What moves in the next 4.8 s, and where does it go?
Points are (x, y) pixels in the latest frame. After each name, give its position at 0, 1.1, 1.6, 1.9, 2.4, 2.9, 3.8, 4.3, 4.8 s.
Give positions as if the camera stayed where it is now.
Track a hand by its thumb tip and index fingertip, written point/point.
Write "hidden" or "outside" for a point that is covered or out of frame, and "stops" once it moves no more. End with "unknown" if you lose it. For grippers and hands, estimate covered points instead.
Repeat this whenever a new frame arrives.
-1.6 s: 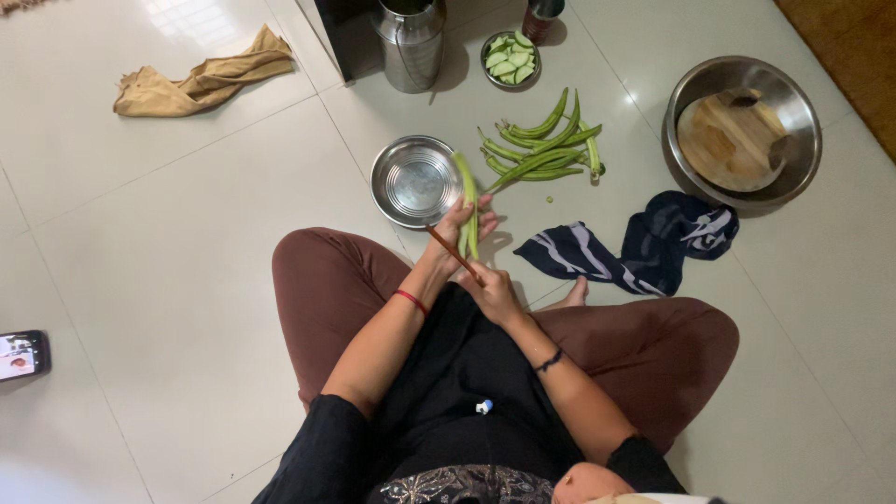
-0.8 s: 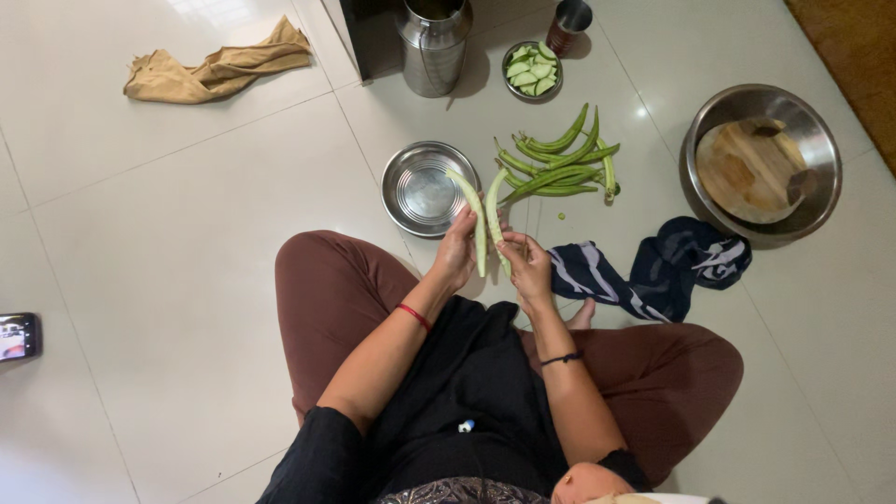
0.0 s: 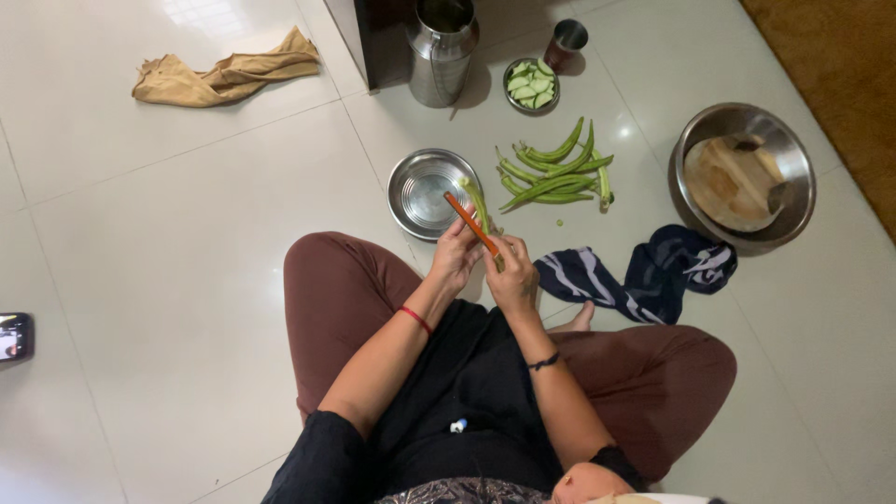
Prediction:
orange peeler knife: (473, 227) (499, 211) (491, 209) (493, 203) (494, 205) (486, 187) (463, 199) (457, 204) (459, 208)
split green okra pod: (480, 213) (428, 197) (438, 201) (442, 204) (436, 206) (415, 199) (412, 214) stops
left hand: (475, 226)/(473, 206) (422, 192)/(422, 175) (435, 195)/(435, 179) (428, 190)/(434, 179) (411, 184)/(421, 172) (428, 208)/(422, 192) (425, 220)/(418, 209) stops
right hand: (486, 251)/(492, 236) (474, 238)/(492, 234) (467, 236)/(475, 223) (465, 229)/(470, 220) (472, 222)/(472, 220) (466, 215)/(459, 217) (464, 224)/(453, 247) stops

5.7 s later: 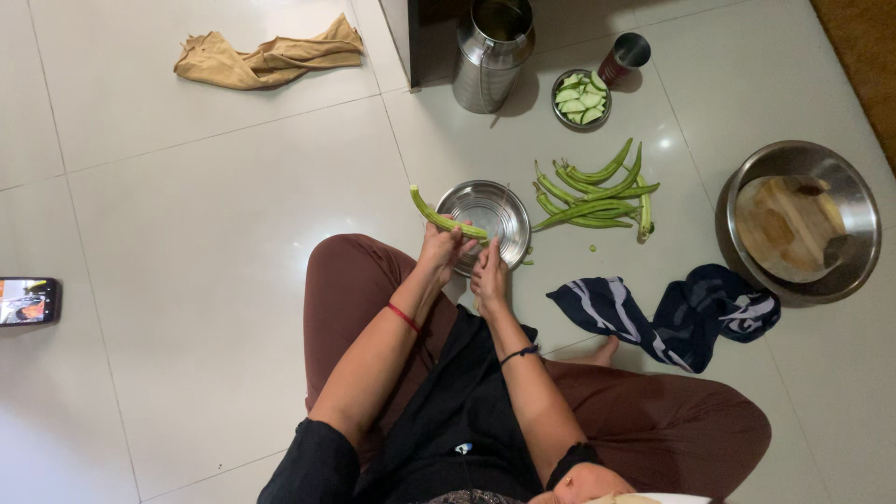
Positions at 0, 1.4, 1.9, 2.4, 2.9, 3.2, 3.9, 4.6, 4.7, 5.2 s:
split green okra pod: (442, 221) (454, 222) (450, 223) (457, 223) (454, 228) (456, 226) (459, 229) (464, 225) (464, 224) (474, 225)
left hand: (458, 227)/(451, 216) (468, 231)/(463, 219) (471, 234)/(464, 222) (474, 234)/(473, 224) (475, 238)/(473, 227) (474, 234)/(475, 227) (478, 236)/(482, 230) (477, 230)/(485, 225) (479, 230)/(484, 225) (487, 239)/(484, 222)
right hand: (496, 240)/(484, 264) (492, 237)/(473, 244) (492, 236)/(470, 247) (493, 239)/(476, 247) (495, 239)/(472, 253) (496, 239)/(474, 258) (497, 239)/(478, 255) (496, 242)/(480, 250) (498, 239)/(481, 248) (509, 234)/(492, 255)

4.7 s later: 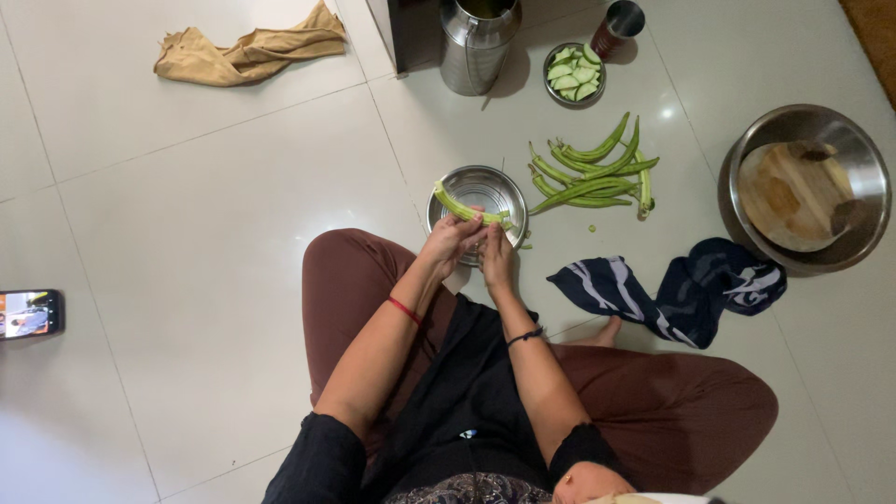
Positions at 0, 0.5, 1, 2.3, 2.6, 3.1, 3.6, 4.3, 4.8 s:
right hand: (497, 224)/(480, 234) (508, 219)/(491, 241) (511, 217)/(495, 241) (508, 223)/(494, 244) (505, 222)/(494, 248) (503, 225)/(491, 242) (502, 224)/(488, 246) (500, 223)/(489, 240) (499, 221)/(486, 247)

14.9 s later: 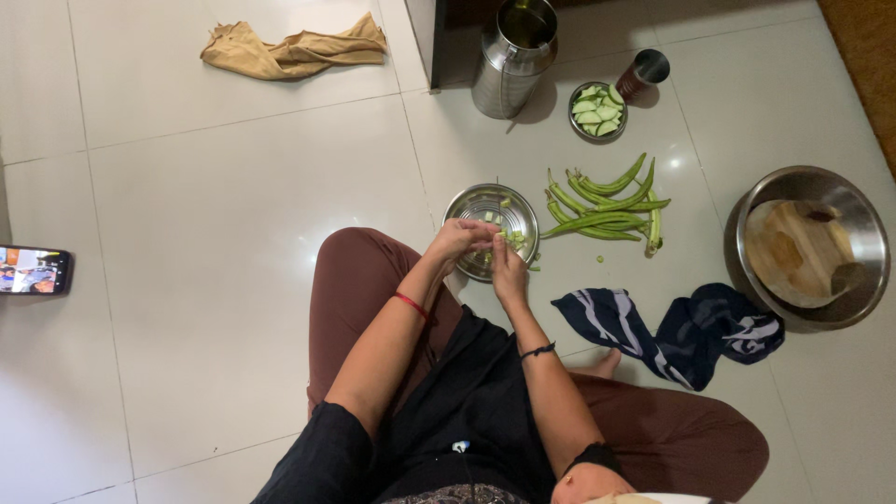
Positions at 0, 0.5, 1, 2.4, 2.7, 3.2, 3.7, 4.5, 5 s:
orange peeler knife: (498, 216) (506, 223) (498, 210) (606, 236) (585, 250) (572, 258) (598, 293) (654, 281) (689, 257)
navy and white patterned cloth: (675, 336) (675, 336) (675, 336) (678, 320) (686, 325) (681, 325) (677, 318) (711, 347) (711, 347)
long whole green okra pod: (592, 218) (592, 218) (592, 218) (592, 218) (592, 218) (592, 218) (592, 218) (616, 218) (609, 235)
left hand: (490, 232)/(496, 230) (486, 225)/(494, 226) (490, 228)/(497, 227) (554, 293)/(547, 279) (564, 265)/(566, 270) (569, 281)/(559, 268) (572, 266)/(568, 264) (611, 216)/(606, 204) (568, 247)/(560, 234)
right hand: (499, 237)/(489, 253) (507, 241)/(495, 258) (501, 237)/(495, 243) (601, 270)/(591, 272) (588, 283)/(571, 295) (581, 292)/(569, 309) (618, 317)/(612, 333) (645, 324)/(658, 323) (680, 294)/(684, 297)

